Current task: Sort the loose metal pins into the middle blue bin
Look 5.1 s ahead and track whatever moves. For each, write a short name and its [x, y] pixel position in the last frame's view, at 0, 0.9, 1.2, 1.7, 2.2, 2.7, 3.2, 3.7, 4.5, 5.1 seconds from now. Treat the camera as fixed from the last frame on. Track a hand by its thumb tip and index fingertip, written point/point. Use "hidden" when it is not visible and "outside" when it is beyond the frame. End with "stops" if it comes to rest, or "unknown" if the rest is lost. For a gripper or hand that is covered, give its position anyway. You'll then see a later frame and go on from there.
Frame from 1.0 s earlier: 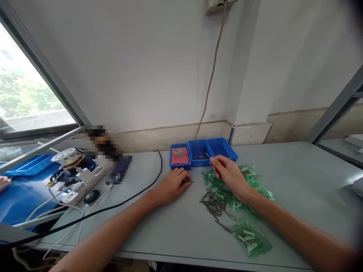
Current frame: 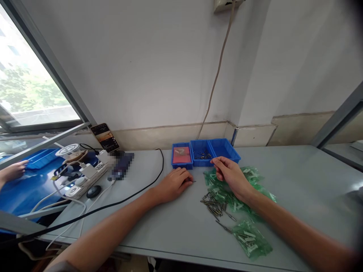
slim metal pin: [193, 181] [197, 181] [196, 178] [204, 163] [206, 161] stops
metal pin with collar: hidden hidden hidden [188, 203] [182, 202] stops
left hand: [192, 183]/[192, 183] [194, 182]/[195, 183] [195, 186]/[193, 180] stops
right hand: [211, 158]/[212, 165] [200, 180]/[199, 186] [203, 177]/[203, 180] [207, 162]/[207, 170] [207, 161]/[210, 167] stops

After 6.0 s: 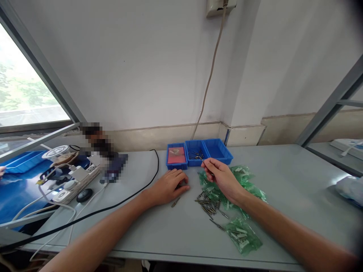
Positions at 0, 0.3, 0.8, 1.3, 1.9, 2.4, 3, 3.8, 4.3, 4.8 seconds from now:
slim metal pin: [202, 160] [202, 160] [203, 159] [204, 157] [203, 157] [203, 157] [208, 157] hidden hidden hidden
left hand: [190, 188]/[187, 185] [190, 188]/[187, 185] [190, 188]/[187, 185] [190, 188]/[187, 185] [190, 188]/[187, 185] [190, 188]/[187, 185] [190, 188]/[187, 185] [189, 209]/[187, 184] [188, 185]/[185, 183] [187, 184]/[185, 183]
right hand: [204, 159]/[204, 168] [203, 160]/[204, 168] [204, 159]/[205, 166] [205, 159]/[207, 164] [205, 159]/[207, 165] [205, 159]/[207, 165] [209, 155]/[210, 165] [199, 167]/[197, 164] [192, 185]/[194, 187] [192, 188]/[193, 190]

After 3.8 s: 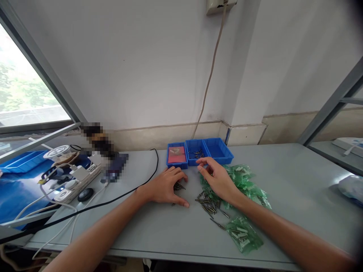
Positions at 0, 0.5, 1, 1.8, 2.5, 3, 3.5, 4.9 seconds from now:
slim metal pin: hidden hidden [189, 184] [188, 184] [188, 179] [198, 162] [199, 159] [203, 159]
left hand: [189, 208]/[187, 183] [188, 184]/[185, 183] [187, 183]/[185, 182] [188, 183]/[184, 183] [190, 185]/[187, 178] stops
right hand: [199, 166]/[197, 163] [192, 185]/[194, 186] [192, 187]/[193, 189] [192, 187]/[193, 189] [195, 179]/[195, 182] [200, 165]/[200, 166] [201, 165]/[202, 165] [203, 159]/[207, 167]

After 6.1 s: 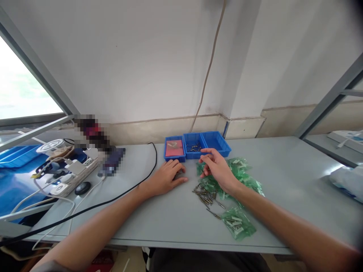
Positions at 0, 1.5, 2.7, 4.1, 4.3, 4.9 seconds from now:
slim metal pin: hidden [187, 175] [188, 170] [195, 157] stops
right hand: [200, 155]/[201, 152] [192, 175]/[192, 177] [195, 170]/[195, 175] [199, 154]/[201, 164] stops

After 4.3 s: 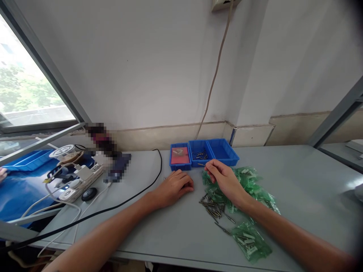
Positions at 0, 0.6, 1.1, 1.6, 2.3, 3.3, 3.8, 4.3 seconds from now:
slim metal pin: [202, 165] [203, 166] [199, 171] [206, 165] [203, 168] [207, 160] [208, 161] [194, 179]
right hand: [207, 163]/[207, 172] [207, 165]/[209, 174] [202, 171]/[203, 172] [208, 160]/[212, 173] [206, 167]/[206, 170] [209, 160]/[214, 168] [209, 159]/[208, 164] [197, 178]/[195, 182]

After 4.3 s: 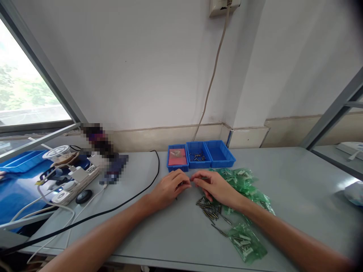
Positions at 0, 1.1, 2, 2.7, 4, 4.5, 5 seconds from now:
slim metal pin: [191, 180] [193, 179] [193, 180] [199, 175] [232, 222] [220, 196] [211, 180]
pile of metal pins: [210, 209] [210, 209] [210, 209] [210, 209] [214, 217] [212, 219] [207, 209]
left hand: [189, 185]/[189, 186] [188, 182]/[189, 181] [189, 184]/[189, 184] [189, 183]/[188, 184] [229, 258]/[201, 204] [220, 234]/[195, 186] [217, 221]/[196, 184]
right hand: [194, 179]/[192, 183] [198, 173]/[200, 183] [195, 177]/[195, 181] [198, 169]/[200, 176] [244, 227]/[235, 226] [227, 194]/[222, 201] [216, 179]/[212, 182]

